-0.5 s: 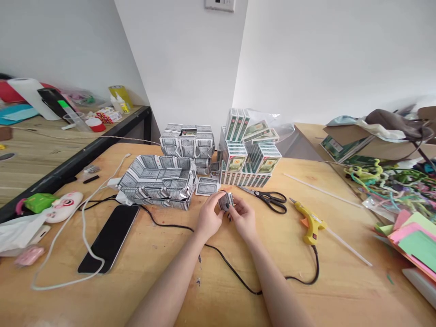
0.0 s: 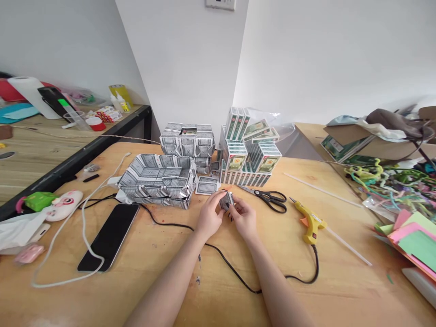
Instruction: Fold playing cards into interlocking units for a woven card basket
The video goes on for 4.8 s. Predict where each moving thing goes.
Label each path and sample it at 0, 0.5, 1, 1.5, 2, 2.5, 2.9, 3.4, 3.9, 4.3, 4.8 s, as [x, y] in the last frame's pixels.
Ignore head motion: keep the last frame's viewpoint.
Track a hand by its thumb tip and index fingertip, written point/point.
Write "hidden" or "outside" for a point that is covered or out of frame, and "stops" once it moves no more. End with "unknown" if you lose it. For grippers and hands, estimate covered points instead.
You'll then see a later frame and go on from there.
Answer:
folded playing-card unit with patterned back: [226, 201] [226, 201] [223, 206] [225, 207] [226, 194] [170, 171] [176, 170] [171, 168] [178, 171] [171, 169] [176, 172]
left hand: [221, 210]/[227, 194] [221, 211]/[229, 194] [221, 202]/[220, 207] [218, 199]/[218, 209] [221, 198]/[214, 212] [168, 169]/[162, 178] [183, 175]/[171, 177] [170, 170]/[168, 171] [177, 180]/[176, 170] [169, 176]/[165, 172] [174, 185]/[178, 172]
right hand: [230, 205]/[230, 197] [229, 207]/[228, 198] [225, 207]/[226, 207] [228, 203]/[225, 207] [245, 197]/[232, 200] [233, 198]/[228, 204] [232, 199]/[228, 204] [230, 200]/[226, 205] stops

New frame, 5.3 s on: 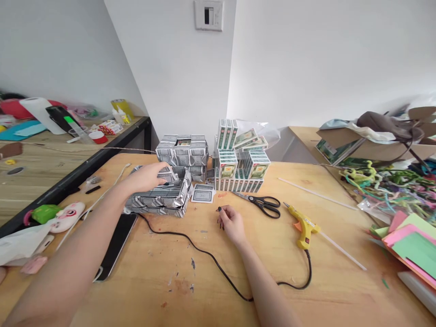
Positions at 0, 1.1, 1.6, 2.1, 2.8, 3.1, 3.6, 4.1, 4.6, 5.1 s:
folded playing-card unit with patterned back: [168, 175] [175, 183] [175, 173] [174, 185] hidden hidden hidden hidden hidden hidden
red hearts playing card: hidden hidden hidden hidden hidden [203, 194] [204, 190] [204, 192] [216, 197] [223, 206]
left hand: [167, 181]/[171, 172] [172, 186]/[175, 184] [178, 185]/[173, 183] [176, 182]/[171, 184] [171, 181]/[172, 180] [168, 175]/[169, 174] [204, 208]/[213, 196] [210, 201]/[211, 198] [211, 200]/[213, 198] [211, 203]/[213, 191]
right hand: [221, 208]/[219, 214] [220, 208]/[219, 214] [220, 209]/[219, 215] [220, 209]/[218, 214] [220, 209]/[218, 214] [220, 209]/[218, 213] [226, 206]/[223, 210] [226, 206]/[222, 210] [224, 209]/[227, 198] [226, 207]/[225, 209]

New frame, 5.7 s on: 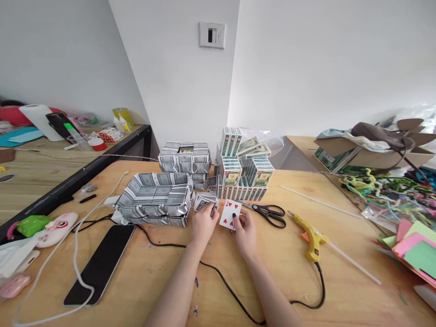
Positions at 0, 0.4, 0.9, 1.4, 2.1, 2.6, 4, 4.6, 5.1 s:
red hearts playing card: [230, 214] [228, 220] [235, 217] [235, 224] [233, 215] [234, 206] [225, 218] stops
red hearts playing card: [206, 203] [211, 206] [215, 206] [229, 214] [220, 205] [231, 217] [222, 219] [224, 219] [226, 218]
left hand: [214, 211]/[216, 206] [207, 210]/[210, 202] [209, 210]/[208, 207] [220, 219]/[223, 223] [218, 213]/[218, 212] [226, 222]/[226, 225] [220, 216]/[222, 211] stops
right hand: [234, 216]/[235, 212] [232, 217]/[232, 213] [241, 213]/[239, 215] [236, 215]/[234, 219] [238, 213]/[233, 216] [235, 215]/[234, 216] [233, 216]/[231, 223] stops

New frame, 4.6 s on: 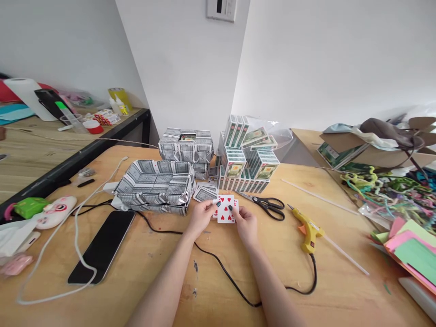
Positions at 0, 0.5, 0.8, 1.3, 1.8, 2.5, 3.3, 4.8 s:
left hand: [221, 205]/[223, 202] [221, 206]/[224, 203] [220, 205]/[223, 202] [218, 204]/[222, 201] [221, 209]/[223, 204] [224, 207]/[223, 208] [218, 202]/[215, 210] [215, 196]/[211, 209]

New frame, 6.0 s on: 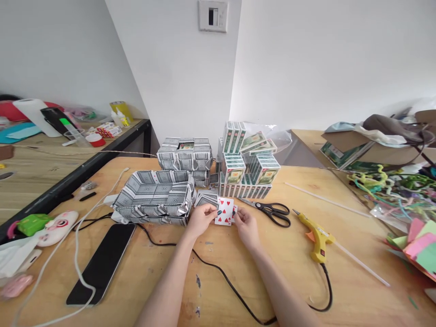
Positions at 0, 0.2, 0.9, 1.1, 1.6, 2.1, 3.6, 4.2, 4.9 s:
red hearts playing card: [224, 211] [225, 211] [239, 213] [238, 213] [235, 212] [232, 209] [232, 209] [225, 207] [226, 212]
red hearts playing card: [227, 212] [227, 212] [239, 213] [238, 213] [235, 212] [232, 210] [232, 210] [227, 209] [227, 214]
left hand: [220, 213]/[219, 215] [221, 214]/[219, 217] [231, 223]/[232, 230] [229, 221]/[230, 229] [226, 219]/[228, 225] [222, 216]/[225, 218] [227, 216]/[227, 220] [221, 211]/[222, 212] [224, 215]/[225, 214]
right hand: [233, 212]/[228, 209] [234, 212]/[229, 210] [241, 212]/[239, 209] [240, 212]/[239, 209] [242, 211]/[239, 209] [238, 212]/[234, 211] [240, 213]/[239, 212] [236, 209]/[232, 211] [232, 212]/[237, 219]

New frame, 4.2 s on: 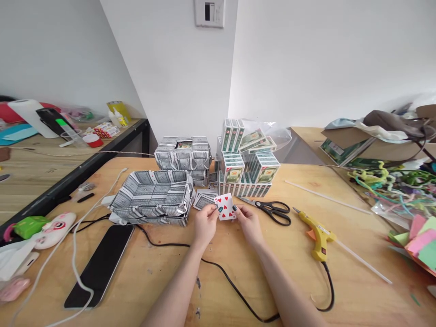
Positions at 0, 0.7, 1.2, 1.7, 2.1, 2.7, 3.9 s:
red hearts playing card: [225, 206] [226, 211] [214, 214] [225, 211] [225, 213] [225, 214] [226, 217]
red hearts playing card: [226, 208] [226, 213] [218, 221] [225, 213] [225, 214] [225, 215] [228, 218]
left hand: [220, 211]/[221, 212] [224, 214]/[224, 213] [225, 211]/[222, 210] [218, 207]/[224, 208] [218, 210]/[221, 203] [218, 211]/[220, 199] [219, 212]/[222, 203]
right hand: [235, 208]/[231, 211] [232, 212]/[237, 218] [222, 220]/[224, 222] [231, 212]/[231, 216] [231, 214]/[232, 209] [231, 213]/[231, 209] [234, 211]/[232, 208]

